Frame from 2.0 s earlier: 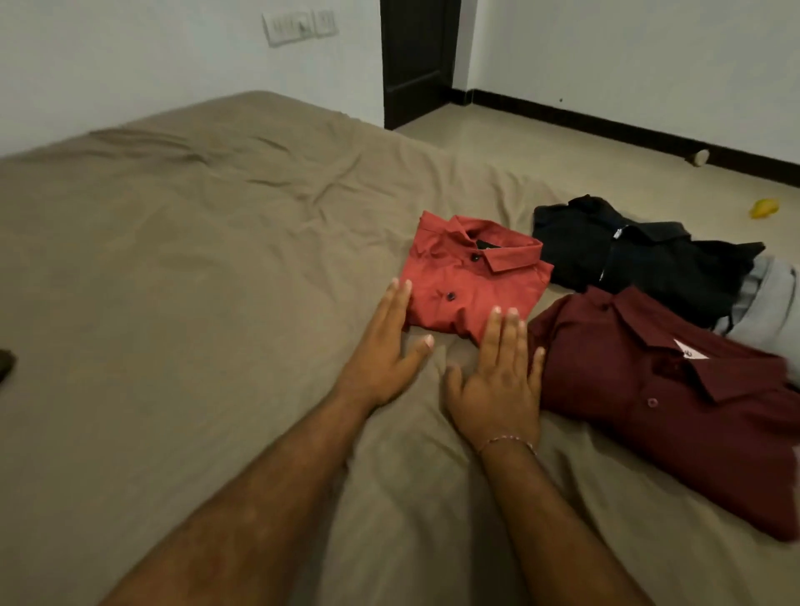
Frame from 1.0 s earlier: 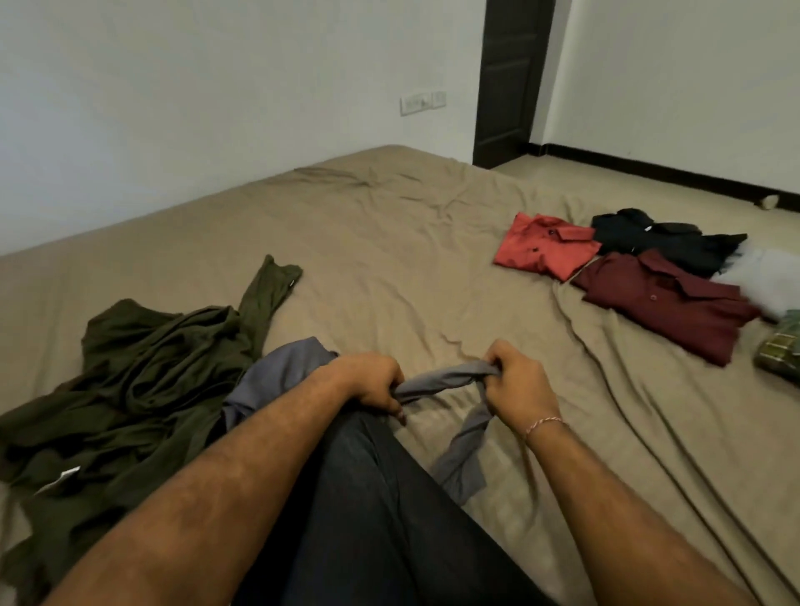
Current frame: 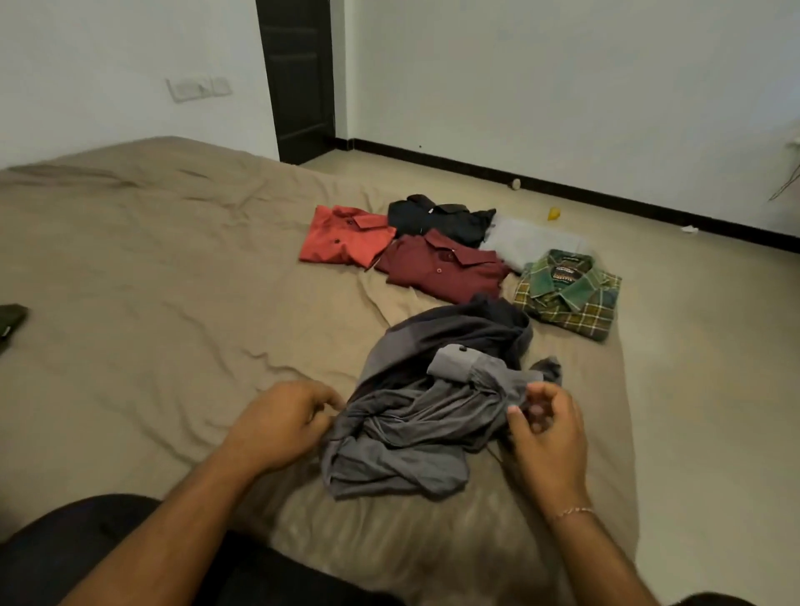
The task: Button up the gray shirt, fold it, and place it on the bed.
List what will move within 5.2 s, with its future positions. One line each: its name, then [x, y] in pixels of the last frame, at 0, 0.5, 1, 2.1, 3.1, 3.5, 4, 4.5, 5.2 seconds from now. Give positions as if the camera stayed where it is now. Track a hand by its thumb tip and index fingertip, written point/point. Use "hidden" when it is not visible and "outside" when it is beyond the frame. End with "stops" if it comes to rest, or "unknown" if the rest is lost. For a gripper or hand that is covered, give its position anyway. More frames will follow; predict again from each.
gray button-up shirt: [431, 394] [407, 379] [314, 348] [300, 379] [341, 400] [352, 409] [348, 419] [366, 364] [496, 89]
left hand: [322, 412]/[340, 409] [321, 353]/[330, 352] [136, 217]/[154, 220] [128, 282]/[134, 298] [340, 401]/[339, 387] [286, 438]/[292, 431] [280, 356]/[278, 370] [247, 213]/[277, 200] outside
right hand: [510, 408]/[528, 390] [495, 394]/[494, 382] [708, 353]/[688, 343] [518, 348]/[506, 345] [424, 394]/[429, 389] [414, 433]/[400, 427] [435, 394]/[435, 378] [543, 202]/[536, 195] outside

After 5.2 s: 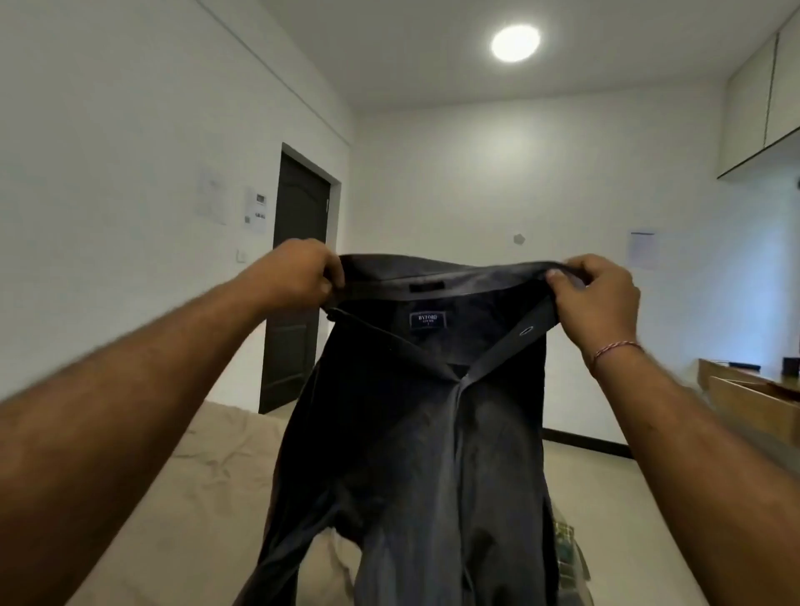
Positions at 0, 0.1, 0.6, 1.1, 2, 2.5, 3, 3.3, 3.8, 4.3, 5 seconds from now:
gray button-up shirt: [419, 450] [430, 451] outside outside outside outside outside outside outside outside outside
left hand: [324, 283]/[342, 285] [325, 277]/[342, 277] [285, 545]/[285, 545] outside outside outside outside outside outside outside outside
right hand: [551, 272]/[551, 271] [550, 263]/[558, 271] [495, 561]/[500, 560] outside outside outside outside outside outside outside outside

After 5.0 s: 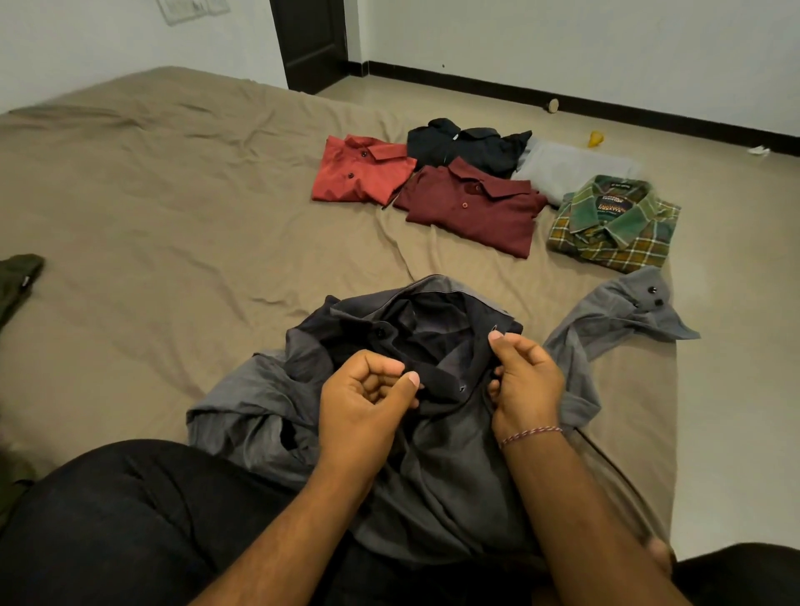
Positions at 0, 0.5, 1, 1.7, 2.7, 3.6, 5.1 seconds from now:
gray button-up shirt: [425, 419] [413, 426] [407, 436] [411, 438] [409, 443] [414, 445] [402, 421]
left hand: [411, 376]/[403, 376] [399, 365]/[403, 367] [411, 376]/[413, 375] [410, 375]/[415, 371] [425, 382]/[429, 380] [419, 390]/[422, 393] [356, 360]/[354, 334]
right hand: [492, 334]/[500, 339] [483, 359]/[481, 359] [437, 385]/[438, 382] [428, 390]/[431, 381] [436, 389]/[438, 370] [429, 401]/[431, 398] [462, 340]/[486, 326]

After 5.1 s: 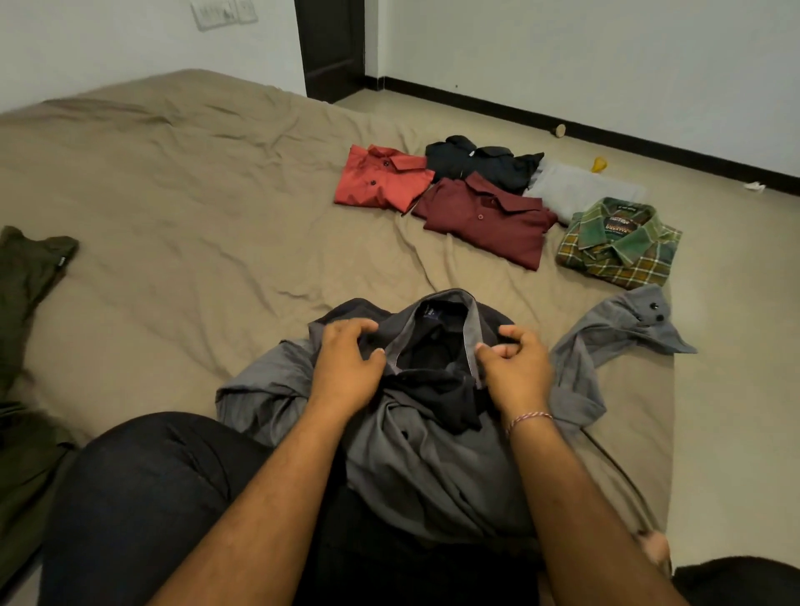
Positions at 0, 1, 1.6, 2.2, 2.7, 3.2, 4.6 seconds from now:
gray button-up shirt: [419, 412] [405, 412] [406, 416] [411, 419] [411, 421] [396, 415] [408, 408]
left hand: [379, 353]/[377, 329] [344, 280]/[363, 268] [355, 269]/[406, 295] [359, 283]/[361, 279] [320, 276]/[319, 273] [375, 312]/[372, 255] [366, 334]/[371, 325]
right hand: [479, 340]/[501, 329] [443, 325]/[459, 261] [443, 291]/[442, 298] [466, 311]/[466, 306] [481, 308]/[501, 320] [433, 363]/[436, 363] [473, 350]/[470, 349]

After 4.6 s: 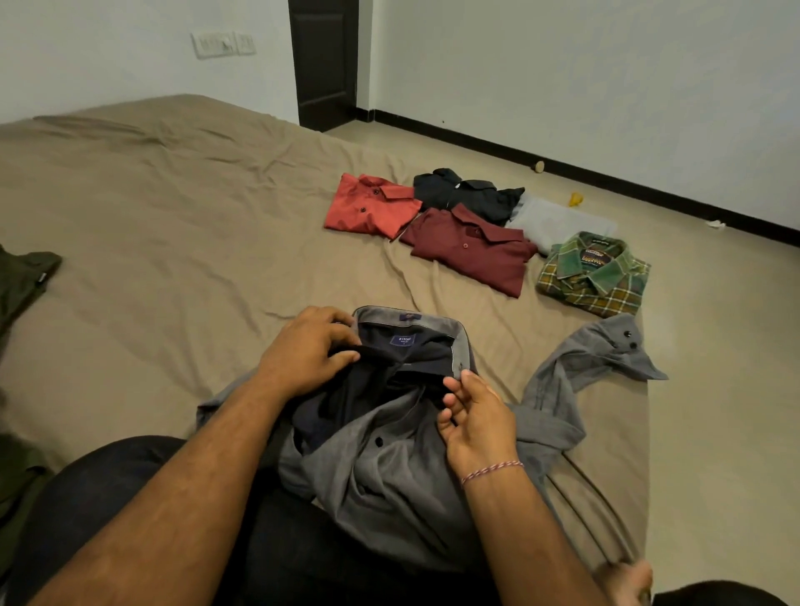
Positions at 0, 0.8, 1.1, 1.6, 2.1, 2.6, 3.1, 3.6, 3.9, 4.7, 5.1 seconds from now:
gray button-up shirt: [394, 431] [392, 439] [396, 440] [413, 447] [417, 454] [404, 464] [404, 467] [404, 471] [410, 473] [407, 460] [399, 453]
left hand: [354, 356]/[358, 347] [390, 334]/[381, 343] [411, 354]/[406, 368] [438, 409]/[433, 405] [430, 415]/[428, 407] [419, 414]/[424, 421] [415, 406]/[425, 422] [430, 418]/[438, 393] [439, 418]/[443, 409] [437, 410]/[442, 397] [391, 369]/[395, 373]
right hand: [458, 374]/[455, 373] [497, 364]/[505, 367] [488, 375]/[483, 379] [449, 421]/[450, 412] [445, 423]/[450, 410] [433, 421]/[434, 411] [429, 421]/[433, 413] [436, 418]/[441, 413] [452, 419]/[450, 414] [461, 413]/[455, 397] [452, 410]/[457, 385]

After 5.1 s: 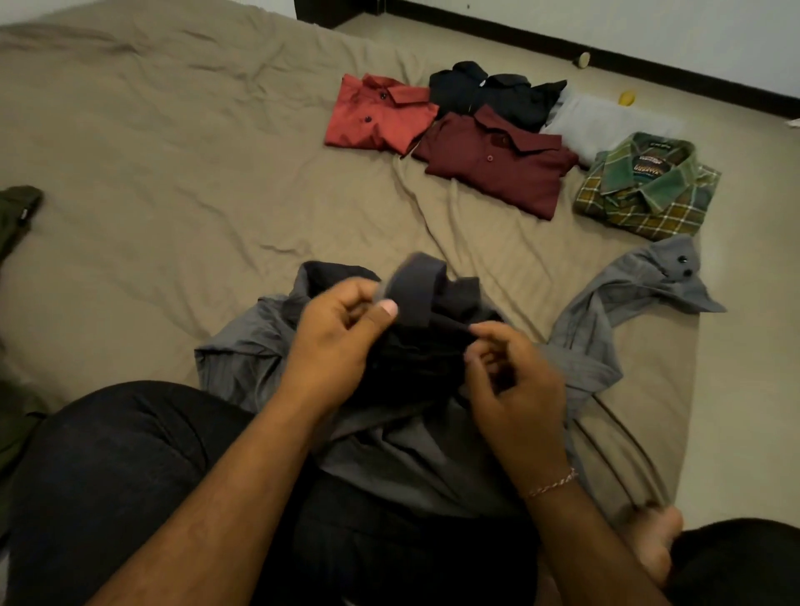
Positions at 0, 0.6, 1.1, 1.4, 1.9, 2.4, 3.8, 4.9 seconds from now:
gray button-up shirt: [406, 400] [414, 365] [378, 320] [420, 337] [435, 334] [423, 326] [414, 361] [421, 379]
left hand: [395, 308]/[400, 312] [291, 216]/[291, 224] [326, 114]/[316, 110] [383, 217]/[384, 198] [330, 276]/[347, 278] [432, 370]/[425, 365] [336, 282]/[345, 272] [376, 219]/[382, 219]
right hand: [467, 352]/[474, 324] [569, 263]/[576, 245] [461, 351]/[455, 321] [497, 328]/[512, 296] [565, 293]/[557, 320] [525, 332]/[516, 337] [565, 228]/[560, 222] [512, 289]/[519, 294]

